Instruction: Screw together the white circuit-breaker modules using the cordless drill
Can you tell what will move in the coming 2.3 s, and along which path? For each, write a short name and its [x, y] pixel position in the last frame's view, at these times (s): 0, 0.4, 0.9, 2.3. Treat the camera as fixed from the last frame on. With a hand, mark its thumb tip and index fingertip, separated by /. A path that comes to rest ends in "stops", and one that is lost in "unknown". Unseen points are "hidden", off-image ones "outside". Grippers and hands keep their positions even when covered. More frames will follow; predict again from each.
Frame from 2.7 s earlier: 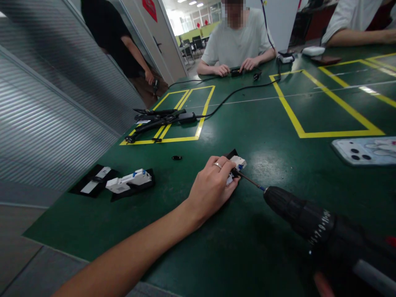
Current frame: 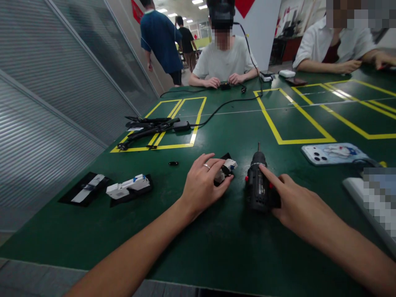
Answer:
small black clip: [226, 172] [228, 173] [234, 178] [234, 181]
left hand: [230, 178]/[228, 162] [232, 181]/[229, 165] [233, 189]/[237, 169] [230, 187]/[231, 179]
right hand: [280, 207]/[263, 165] [253, 187]/[242, 169] [238, 185]/[230, 179] [247, 185]/[234, 179]

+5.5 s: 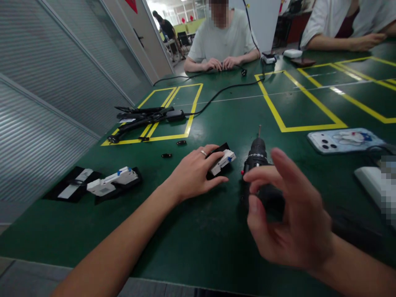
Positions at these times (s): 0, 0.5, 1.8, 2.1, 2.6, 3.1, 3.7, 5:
white circuit-breaker module: [222, 162] [224, 175] [228, 166] [227, 167] [224, 171] [131, 132] [129, 140] [138, 141]
black plastic module holder: [222, 153] [222, 164] [147, 146] [146, 147] [141, 149] stops
left hand: [222, 174]/[225, 153] [220, 181]/[229, 163] [150, 151]/[142, 144] [144, 151]/[146, 141] [218, 182]/[227, 170] [132, 136]/[130, 130] [129, 144]/[128, 138] [142, 134]/[143, 135]
right hand: [256, 189]/[258, 152] [248, 174]/[232, 161] [249, 177]/[236, 163] [247, 177]/[234, 163] [245, 178]/[231, 164] [235, 180]/[226, 177] [231, 182]/[226, 180] [230, 183]/[224, 180]

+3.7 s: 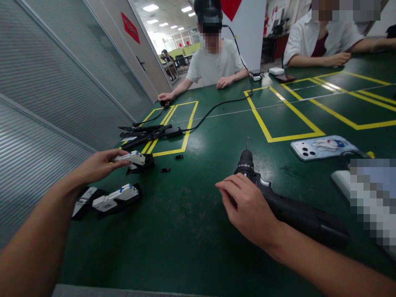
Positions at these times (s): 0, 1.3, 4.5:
white circuit-breaker module: [131, 158] [139, 158] [133, 162]
left hand: [132, 162]/[131, 156] [143, 152]/[144, 153] [113, 169]/[112, 157]

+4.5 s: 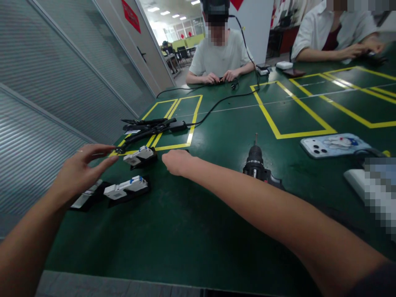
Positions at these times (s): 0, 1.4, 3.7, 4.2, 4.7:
white circuit-breaker module in black holder: [127, 188] [126, 192] [136, 188] [138, 163] [210, 158]
left hand: [119, 162]/[118, 150] [126, 187]/[127, 184] [143, 177]/[145, 181] [150, 161]/[151, 160] [216, 151]/[218, 146]

